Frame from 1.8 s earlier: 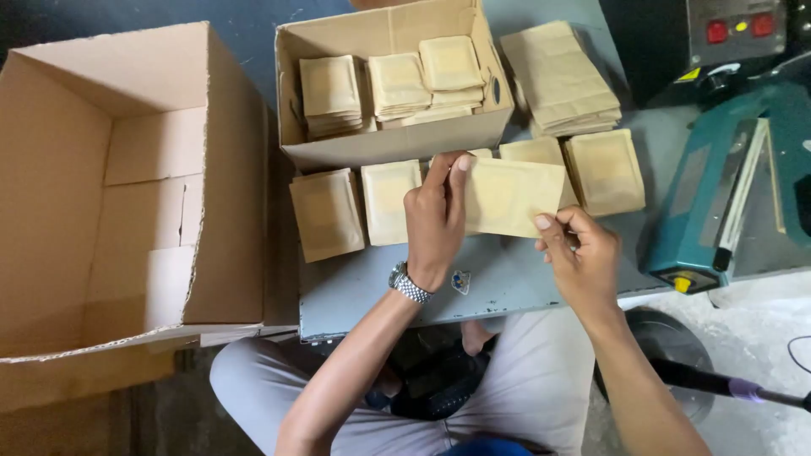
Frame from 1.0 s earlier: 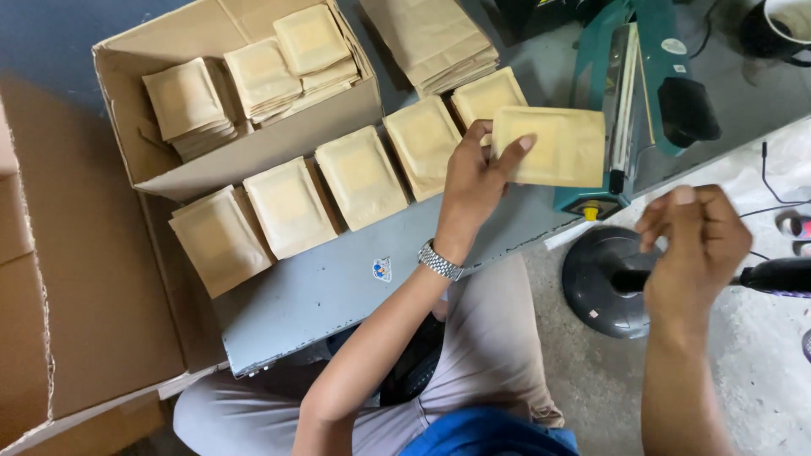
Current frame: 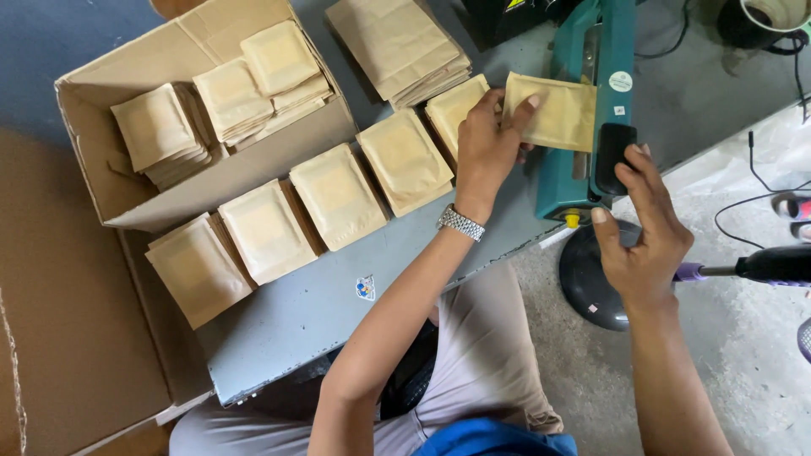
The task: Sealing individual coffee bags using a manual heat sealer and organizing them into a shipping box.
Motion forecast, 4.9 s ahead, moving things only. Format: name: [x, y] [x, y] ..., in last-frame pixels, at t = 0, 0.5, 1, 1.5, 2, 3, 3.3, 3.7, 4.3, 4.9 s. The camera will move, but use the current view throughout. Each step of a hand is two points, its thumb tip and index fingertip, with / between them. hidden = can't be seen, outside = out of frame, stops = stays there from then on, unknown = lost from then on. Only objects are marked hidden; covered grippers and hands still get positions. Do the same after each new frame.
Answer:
left hand: [537, 97]/[522, 99] [524, 102]/[511, 73] [511, 118]/[504, 84] [511, 134]/[502, 97] [513, 144]/[510, 106] [510, 146]/[507, 109] [519, 155]/[507, 103] [521, 162]/[524, 113] [518, 152]/[526, 106] [514, 121]/[544, 98]
right hand: [601, 205]/[621, 169] [609, 200]/[621, 168] [622, 200]/[619, 170] [627, 203]/[619, 174] [629, 204]/[623, 171] [625, 211]/[618, 173] [627, 211]/[619, 174] [631, 211]/[621, 172] [635, 210]/[622, 173] [636, 202]/[623, 169]

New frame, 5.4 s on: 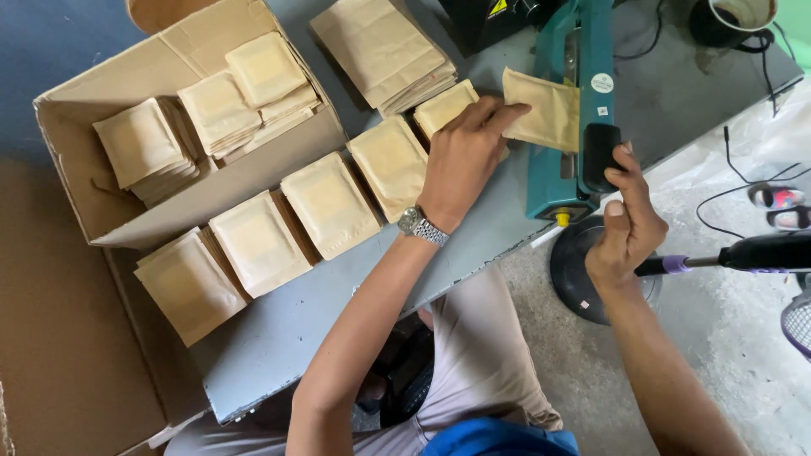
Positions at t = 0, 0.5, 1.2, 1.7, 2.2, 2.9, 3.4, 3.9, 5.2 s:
kraft paper coffee bag: [544, 110] [517, 120] [544, 128] [536, 119] [534, 117] [531, 118] stops
left hand: [485, 138]/[521, 106] [490, 126]/[473, 118] [512, 105]/[515, 116] [507, 94]/[506, 90] [487, 112]/[490, 83] [486, 128]/[487, 92] stops
right hand: [617, 202]/[608, 172] [640, 167]/[640, 142] [629, 170]/[630, 158] [609, 187]/[608, 180] [608, 190]/[607, 183] [606, 192]/[606, 185] stops

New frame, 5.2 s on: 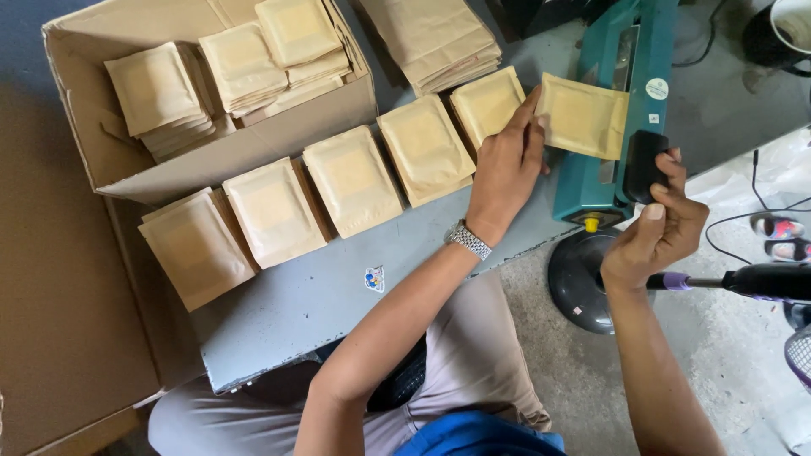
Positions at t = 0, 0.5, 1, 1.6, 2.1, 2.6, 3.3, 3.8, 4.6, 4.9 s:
kraft paper coffee bag: [583, 118] [582, 118] [583, 120] [586, 118] [582, 112] [429, 162] [255, 244] [219, 216] [251, 174] [237, 182]
teal manual heat sealer: [636, 110] [634, 110] [636, 113] [638, 113] [640, 114] [522, 197] stops
left hand: [538, 124]/[537, 85] [546, 127]/[536, 86] [548, 127]/[536, 86] [556, 127]/[542, 85] [553, 129]/[550, 88] [411, 223]/[388, 243] [195, 290]/[207, 243] [140, 208]/[173, 227] [194, 151]/[201, 150] [163, 166]/[181, 165]
right hand: [658, 207]/[657, 198] [655, 206]/[659, 196] [656, 206]/[659, 193] [660, 206]/[660, 194] [669, 205]/[673, 188] [700, 208]/[726, 186] [265, 202]/[281, 200] [204, 161]/[232, 173] [235, 132]/[255, 132] [236, 121]/[253, 138]

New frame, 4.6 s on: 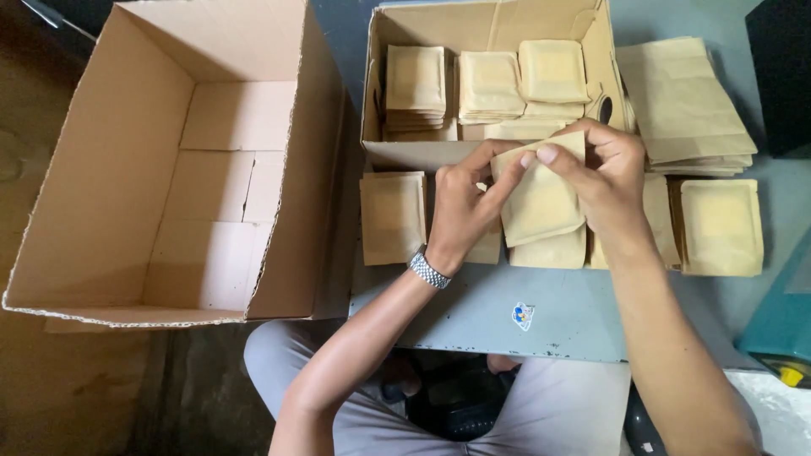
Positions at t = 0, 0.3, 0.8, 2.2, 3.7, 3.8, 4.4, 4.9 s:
kraft paper coffee bag: [540, 190] [520, 191] [505, 177] [508, 189] [492, 180] [499, 190] [507, 182] [526, 133]
left hand: [522, 157]/[524, 157] [487, 157]/[494, 161] [475, 147]/[477, 167] [485, 163]/[483, 182] [452, 141]/[456, 164] [470, 151]/[473, 166] [463, 152]/[477, 150] [491, 167]/[486, 148]
right hand: [539, 151]/[548, 157] [544, 143]/[544, 160] [521, 158]/[530, 172] [529, 154]/[539, 156] [546, 167]/[530, 171] [547, 173]/[523, 159] [526, 163]/[539, 118] [519, 165]/[533, 121]

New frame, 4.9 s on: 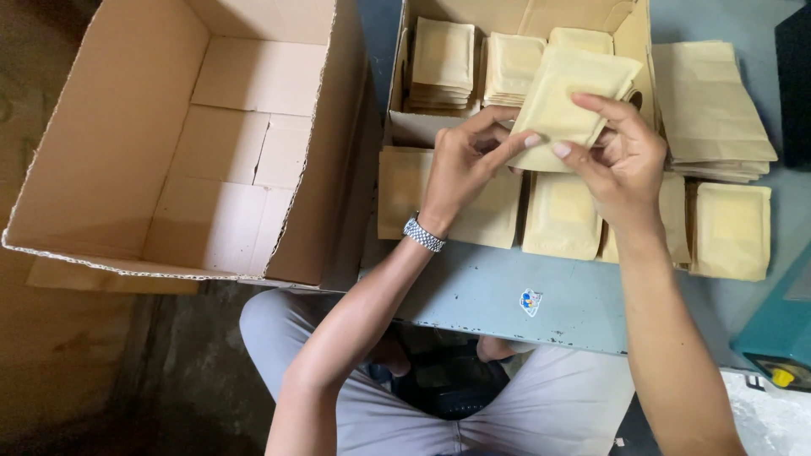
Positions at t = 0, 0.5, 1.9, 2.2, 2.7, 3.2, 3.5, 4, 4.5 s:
kraft paper coffee bag: [573, 109] [568, 111] [569, 131] [587, 116] [589, 107] [570, 117] [566, 118] [550, 147] [506, 203]
left hand: [536, 139]/[530, 121] [530, 139]/[525, 106] [539, 150]/[527, 137] [541, 156]/[534, 126] [529, 158]/[526, 111] [528, 139]/[522, 99] [522, 133]/[517, 93] [512, 136]/[502, 100] [483, 198]/[467, 160]
right hand: [559, 142]/[579, 98] [565, 133]/[576, 102] [563, 133]/[596, 86] [560, 135]/[594, 87] [564, 135]/[599, 85] [542, 159]/[582, 85] [537, 177]/[573, 89] [531, 201]/[548, 113] [537, 158]/[537, 143]

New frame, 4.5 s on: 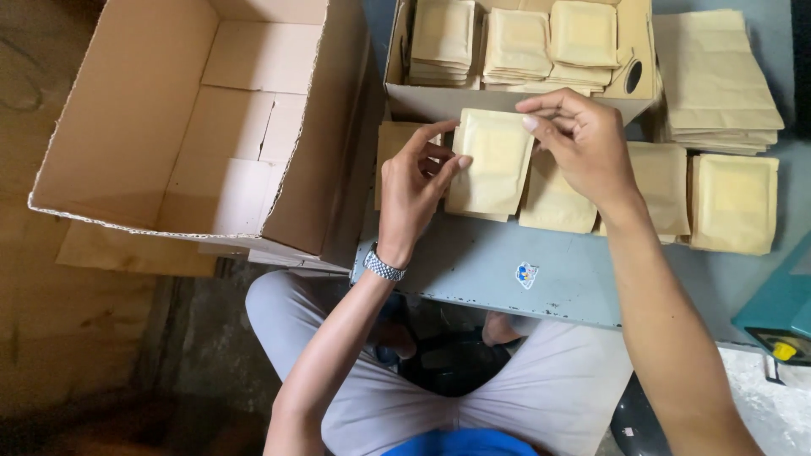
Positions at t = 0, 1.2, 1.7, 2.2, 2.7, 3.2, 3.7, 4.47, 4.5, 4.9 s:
left hand: [468, 158]/[454, 122] [453, 167]/[453, 146] [445, 158]/[451, 139] [451, 160]/[455, 145] [482, 180]/[475, 149] [486, 183]/[478, 154] [451, 105]/[471, 88] [420, 64]/[425, 52] [419, 62]/[424, 52] [413, 68]/[415, 64]
right hand: [524, 119]/[524, 105] [520, 129]/[517, 118] [475, 214]/[470, 151] [475, 216]/[468, 145] [490, 212]/[483, 133] [489, 214]/[483, 133] [565, 91]/[570, 67] [558, 83]/[558, 79] [555, 83]/[556, 78] [495, 82]/[507, 88]

